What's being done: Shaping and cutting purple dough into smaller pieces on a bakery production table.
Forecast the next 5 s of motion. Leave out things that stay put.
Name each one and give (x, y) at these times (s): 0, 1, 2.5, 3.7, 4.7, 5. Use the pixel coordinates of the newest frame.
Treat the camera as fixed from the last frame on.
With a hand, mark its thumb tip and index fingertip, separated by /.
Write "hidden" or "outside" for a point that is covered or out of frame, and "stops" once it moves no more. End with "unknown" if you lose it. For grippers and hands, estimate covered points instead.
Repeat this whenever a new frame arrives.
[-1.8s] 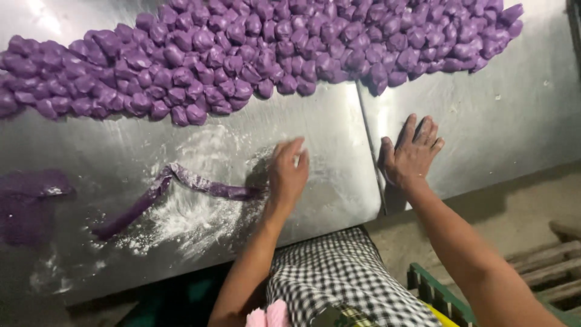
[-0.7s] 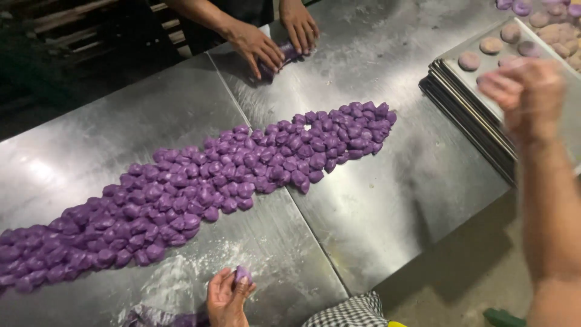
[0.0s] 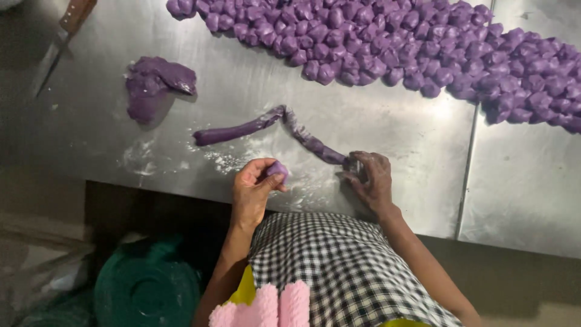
floured purple dough rope: (278, 114) (341, 120) stops
small purple dough piece: (277, 172) (456, 177) (447, 179) hidden outside hidden
left hand: (279, 173)/(275, 161) (465, 204)/(453, 159) (434, 197)/(435, 165) (353, 146)/(356, 133) (413, 93)/(410, 79) (399, 102)/(394, 95)
right hand: (348, 175)/(355, 154) (465, 193)/(463, 173) (446, 197)/(449, 174) (425, 129)/(467, 115) outside outside

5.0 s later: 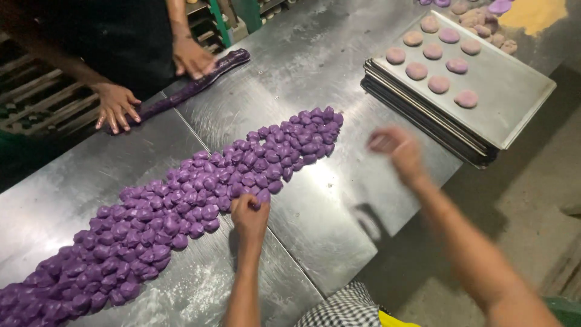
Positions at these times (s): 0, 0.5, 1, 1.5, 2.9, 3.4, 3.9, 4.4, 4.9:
floured purple dough rope: (167, 304) (167, 304) outside (161, 322) (168, 275) stops
small purple dough piece: (261, 198) outside outside outside (285, 233) (281, 221) (292, 234) (305, 216) (294, 235)
left hand: (264, 203)/(256, 202) outside outside outside (286, 232)/(285, 230) (281, 230)/(279, 218) (232, 272)/(225, 245) (214, 284)/(213, 265) (208, 280)/(208, 264)
right hand: (378, 145)/(375, 137) (304, 239)/(293, 236) (226, 315)/(219, 299) (242, 297)/(239, 294) (296, 233)/(283, 223) (288, 224)/(279, 213) (289, 235)/(287, 233) (288, 187)/(303, 162) (272, 207)/(287, 176)

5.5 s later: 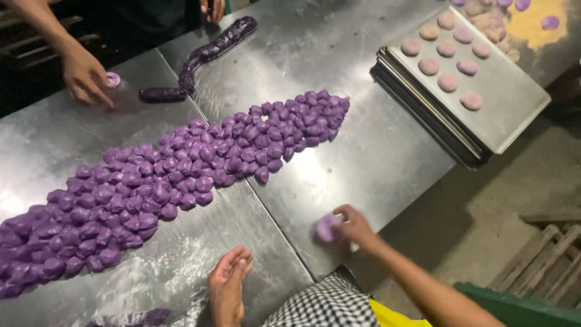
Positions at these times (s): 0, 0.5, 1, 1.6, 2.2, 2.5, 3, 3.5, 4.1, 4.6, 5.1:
floured purple dough rope: (127, 319) (127, 319) (180, 315) (166, 315) (181, 273) (202, 272) (191, 320) (185, 277) (172, 276) (193, 261) (127, 326)
left hand: (242, 261)/(241, 249) (198, 296)/(187, 291) outside (185, 308)/(159, 288) outside/(168, 307) (173, 297)/(150, 280) outside/(180, 325) (190, 243)/(165, 229) (204, 212)/(176, 206) (241, 239)/(224, 224) (143, 231)/(153, 211)
right hand: (337, 221)/(337, 213) (406, 122)/(402, 126) (239, 288)/(223, 268) (237, 265)/(234, 239) (259, 261)/(253, 238) (193, 278)/(182, 252) outside/(216, 304) (208, 238)/(208, 212) (213, 214)/(207, 187) (269, 214)/(255, 197) (175, 249)/(160, 229)

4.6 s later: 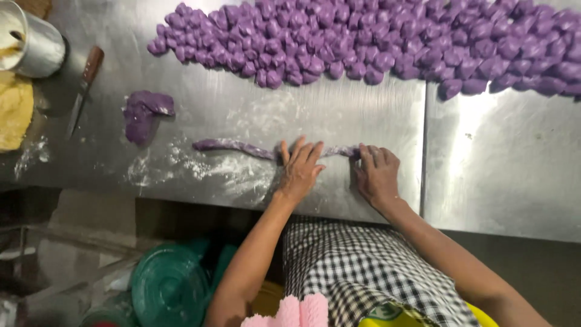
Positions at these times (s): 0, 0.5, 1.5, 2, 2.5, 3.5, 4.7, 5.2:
floured purple dough rope: (277, 155) (209, 169) (294, 165) (291, 153) (269, 146) stops
small purple dough piece: hidden hidden (268, 153) (353, 153) (428, 145) (441, 154) (427, 173) (407, 179)
left hand: (322, 168)/(319, 145) (258, 106)/(275, 94) (268, 154)/(270, 141) (356, 152)/(356, 147) (436, 165)/(433, 132) (440, 156)/(436, 147) (387, 157)/(396, 134) (311, 165)/(317, 152)
right hand: (361, 170)/(363, 146) (269, 144)/(269, 119) (342, 176)/(345, 161) (385, 165)/(385, 157) (443, 158)/(440, 144) (447, 170)/(453, 146) (429, 176)/(428, 169) (422, 143)/(458, 128)

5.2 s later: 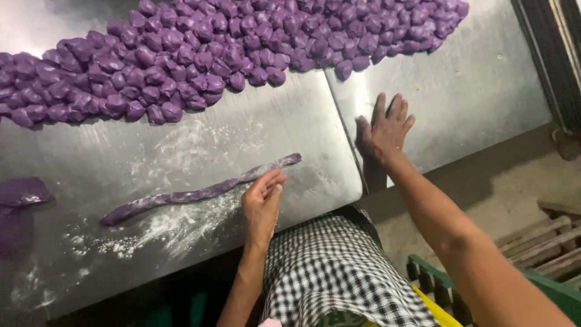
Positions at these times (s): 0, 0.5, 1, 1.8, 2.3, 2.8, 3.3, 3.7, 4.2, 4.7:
floured purple dough rope: (203, 193) (203, 193) (203, 193) (203, 193) (230, 190) (232, 199) (216, 181) stops
small purple dough piece: (372, 155) (357, 169) (343, 181) hidden hidden hidden hidden hidden hidden hidden
small purple dough piece: hidden hidden hidden (267, 166) (255, 212) (279, 203) (364, 126) (414, 104) (440, 88) (412, 97)
left hand: (279, 186)/(277, 170) (266, 168)/(264, 156) (295, 113)/(286, 98) (265, 175)/(257, 160) (256, 210)/(247, 204) (277, 200)/(277, 197) (382, 145)/(359, 116) (422, 113)/(408, 93) (452, 93)/(440, 77) (412, 96)/(404, 92)
right hand: (362, 118)/(385, 94) (352, 113)/(375, 84) (347, 186)/(349, 175) (421, 103)/(421, 88) (324, 181)/(321, 161) (328, 178)/(323, 171) (393, 127)/(382, 114) (432, 111)/(421, 96) (444, 94)/(433, 85) (422, 93)/(413, 84)

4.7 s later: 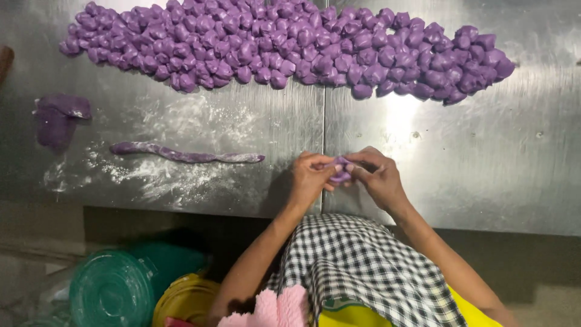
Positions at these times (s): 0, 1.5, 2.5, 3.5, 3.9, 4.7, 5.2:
floured purple dough rope: (186, 157) (186, 157) (186, 157) (186, 157) (178, 152) (186, 143) (186, 143)
small purple dough piece: (340, 170) (349, 207) (284, 192) hidden hidden hidden hidden
small purple dough piece: hidden hidden hidden (175, 170) (155, 174) (201, 158) (299, 140)
left hand: (340, 170)/(339, 162) (261, 205)/(271, 183) (285, 117)/(283, 105) (173, 172)/(170, 159) (150, 174)/(153, 167) (202, 165)/(205, 154) (294, 154)/(298, 132)
right hand: (349, 171)/(347, 159) (349, 213)/(354, 203) (291, 198)/(296, 191) (260, 163)/(257, 154) (235, 179)/(232, 164) (255, 161)/(256, 153) (303, 149)/(310, 142)

